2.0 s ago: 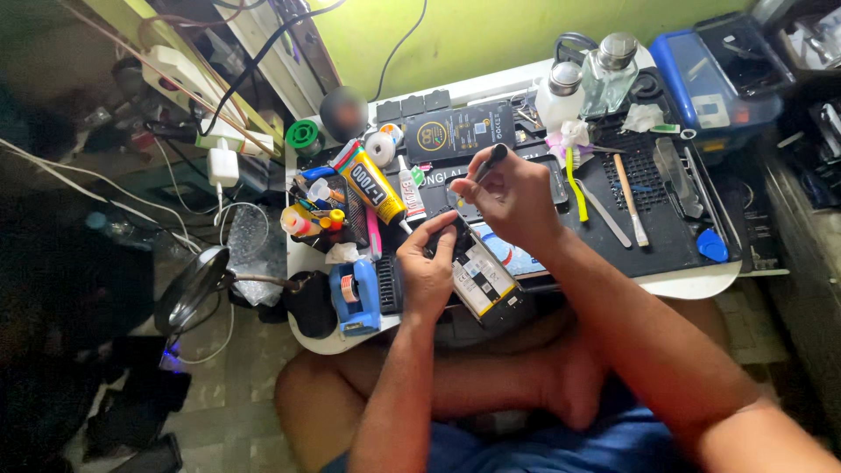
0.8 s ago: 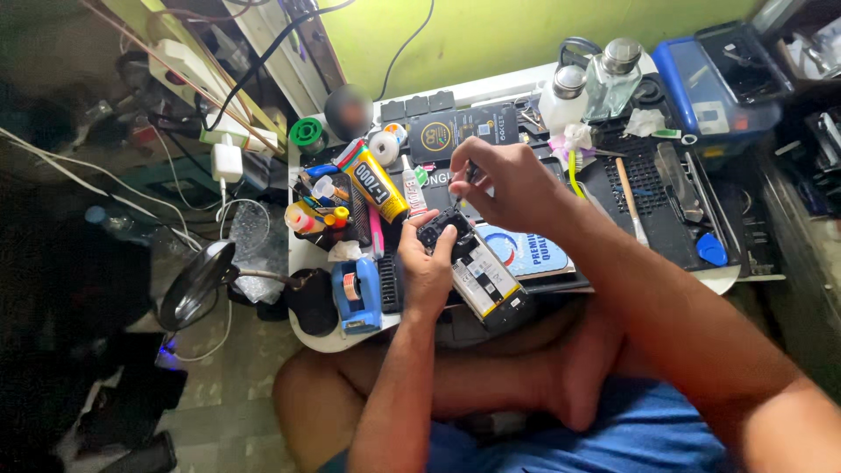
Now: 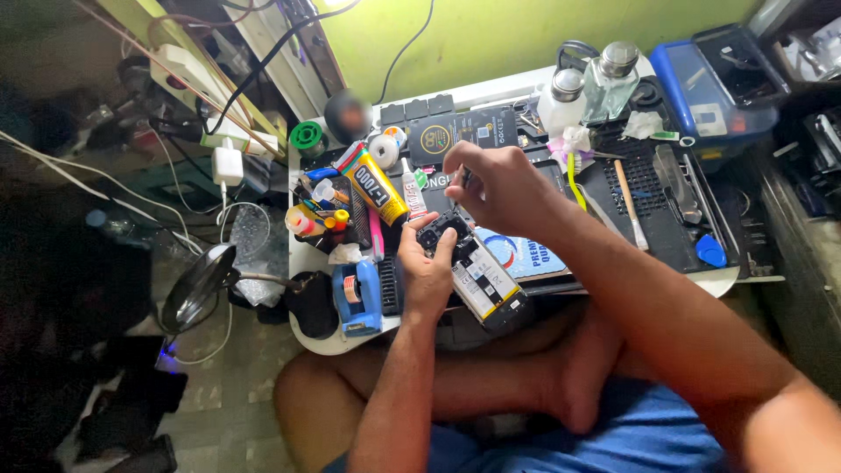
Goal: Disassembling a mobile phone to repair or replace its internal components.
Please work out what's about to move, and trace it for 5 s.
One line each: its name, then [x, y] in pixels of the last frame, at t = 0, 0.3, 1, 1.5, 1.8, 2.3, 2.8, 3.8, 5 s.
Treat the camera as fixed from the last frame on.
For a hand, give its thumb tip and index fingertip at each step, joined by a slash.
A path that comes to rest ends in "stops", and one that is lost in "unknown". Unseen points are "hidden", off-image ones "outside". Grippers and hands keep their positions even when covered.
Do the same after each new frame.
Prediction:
black precision screwdriver: [463, 180] [464, 182] [467, 180] [508, 169] [509, 173] [490, 178] [485, 180] [496, 184] [493, 202]
right hand: [452, 191]/[446, 170] [452, 192]/[450, 178] [456, 195]/[455, 176] [500, 179]/[502, 157] [503, 178]/[504, 156] [474, 179]/[487, 157] [469, 184]/[482, 157] [482, 198]/[480, 165] [475, 213]/[472, 190]

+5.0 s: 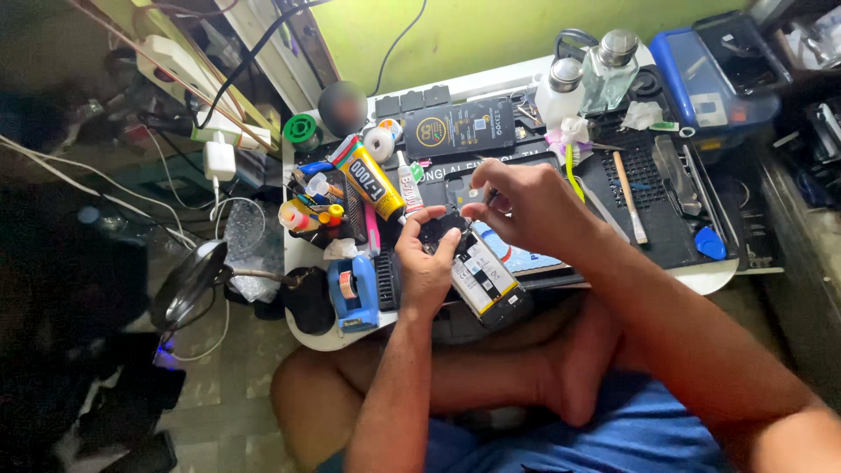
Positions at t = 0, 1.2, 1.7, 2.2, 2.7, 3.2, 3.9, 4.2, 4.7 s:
black precision screwdriver: [489, 196] [485, 191] [504, 163] [504, 163] [493, 175] [492, 179] [483, 184] [483, 191] [474, 203]
left hand: [454, 231]/[443, 209] [453, 249]/[438, 208] [457, 249]/[443, 208] [443, 239]/[443, 209] [445, 222]/[451, 213] [447, 219]/[452, 215] [445, 220]/[453, 217] [440, 241]/[444, 203] [436, 249]/[439, 204]
right hand: [471, 207]/[467, 184] [473, 206]/[479, 184] [487, 180]/[489, 153] [490, 170]/[499, 146] [477, 177]/[489, 156] [471, 185]/[482, 160] [467, 195]/[467, 165] [467, 200]/[467, 167] [464, 212]/[452, 186]

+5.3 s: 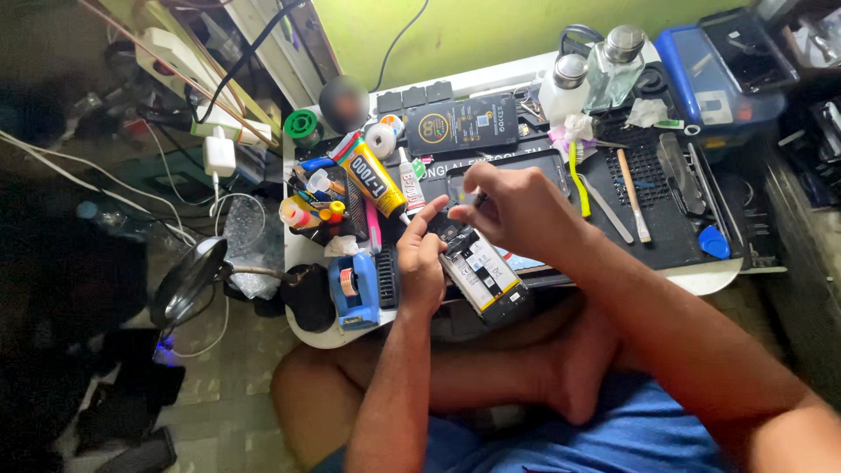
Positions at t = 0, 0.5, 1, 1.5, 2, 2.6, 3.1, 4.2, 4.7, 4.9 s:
black precision screwdriver: [476, 201] [473, 203] [510, 164] [511, 161] [494, 175] stops
left hand: [440, 255]/[439, 206] [439, 252]/[438, 207] [440, 251]/[447, 214] [448, 241]/[459, 228] [453, 222]/[450, 206] stops
right hand: [462, 214]/[457, 190] [460, 216]/[455, 189] [495, 175]/[495, 141] [499, 169]/[503, 139] [478, 177]/[488, 151] [480, 180]/[490, 151] [477, 185]/[483, 152] [480, 187]/[485, 152] stops

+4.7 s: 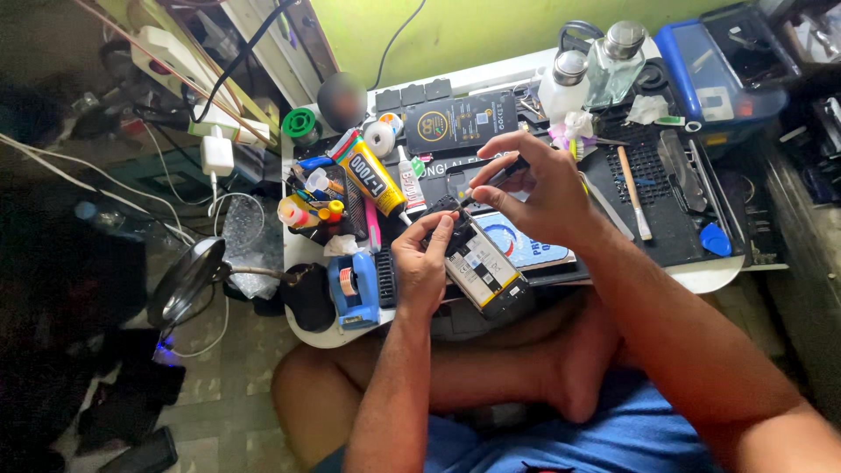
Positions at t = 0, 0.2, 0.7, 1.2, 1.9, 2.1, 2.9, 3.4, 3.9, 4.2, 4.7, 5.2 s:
black precision screwdriver: [495, 177] [499, 176] [487, 191] [465, 206] [441, 214] [441, 214] [439, 190] [446, 185] [419, 201] [401, 206] [401, 203] [407, 200]
left hand: [452, 218]/[454, 211] [451, 216]/[454, 207] [428, 216]/[437, 212] [420, 218]/[427, 217] [416, 219]/[423, 219] [415, 220]/[424, 219] [421, 220]/[426, 216] [438, 238]/[415, 199] [438, 232]/[417, 195] [442, 237]/[426, 206] [441, 235]/[423, 198] [443, 238]/[427, 209]
right hand: [475, 193]/[479, 156] [478, 190]/[480, 152] [469, 206]/[468, 171] [454, 218]/[438, 185] [433, 225]/[421, 203] [431, 222]/[421, 199] [421, 200]/[411, 172] [431, 195]/[424, 164] [404, 205]/[394, 176] [388, 217]/[374, 193] [391, 217]/[382, 192] [398, 213]/[386, 188]

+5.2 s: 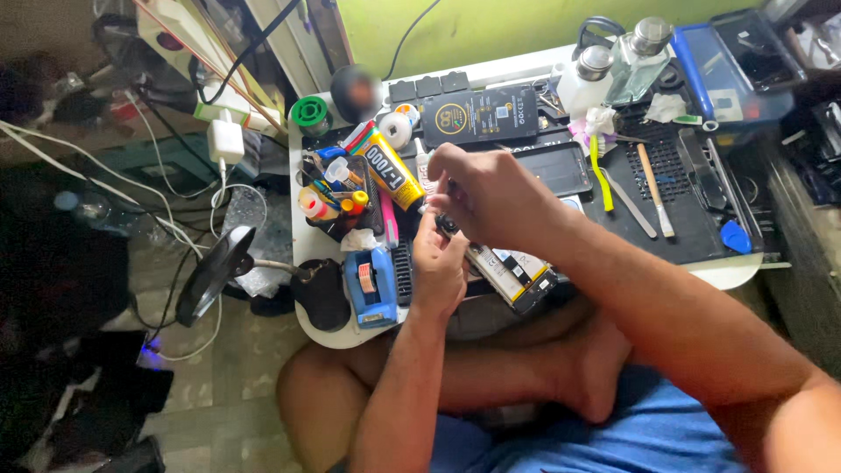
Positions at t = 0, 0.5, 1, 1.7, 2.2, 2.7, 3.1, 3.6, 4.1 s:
black precision screwdriver: [451, 188] [513, 137] [533, 160] [520, 163] [520, 166] [519, 170] [517, 172] [500, 164] [479, 173]
left hand: [477, 231]/[462, 201] [463, 226]/[438, 193] [462, 227]/[442, 201] [465, 216]/[466, 199] [463, 214]/[469, 207] [465, 216]/[471, 211] [468, 217]/[473, 210] [471, 234]/[480, 240] [475, 237]/[483, 240]
right hand: [440, 202]/[431, 175] [487, 160]/[489, 114] [517, 170]/[521, 134] [500, 167]/[511, 136] [501, 171]/[512, 138] [493, 179]/[509, 140] [493, 181]/[499, 143] [477, 173]/[477, 132] [460, 182]/[450, 142]

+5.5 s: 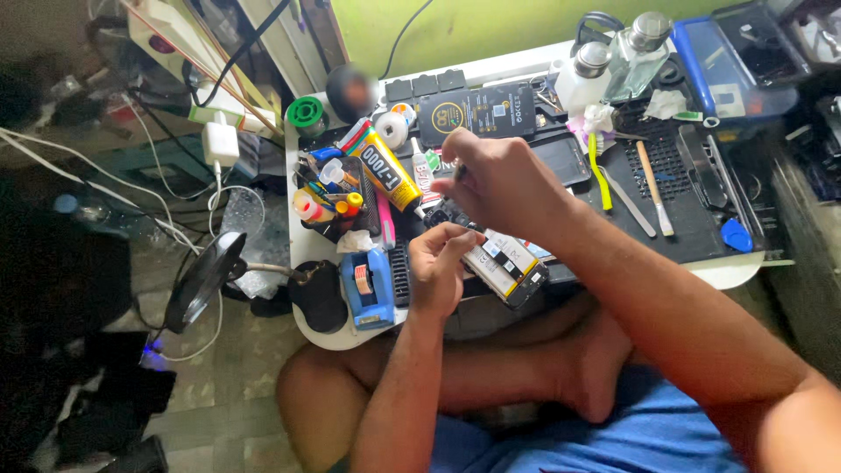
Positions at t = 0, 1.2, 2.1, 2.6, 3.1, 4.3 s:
black precision screwdriver: [459, 173] [513, 181] [517, 166] [491, 161] [482, 166] [478, 164]
left hand: [478, 238]/[484, 239] [472, 219]/[481, 213] [472, 219]/[481, 210] [480, 225]/[486, 218] [484, 228]/[490, 220] [480, 224]/[486, 214]
right hand: [446, 188]/[442, 161] [497, 188]/[498, 158] [498, 176]/[496, 143] [477, 167]/[473, 137] [467, 177]/[463, 144] [467, 173]/[465, 152]

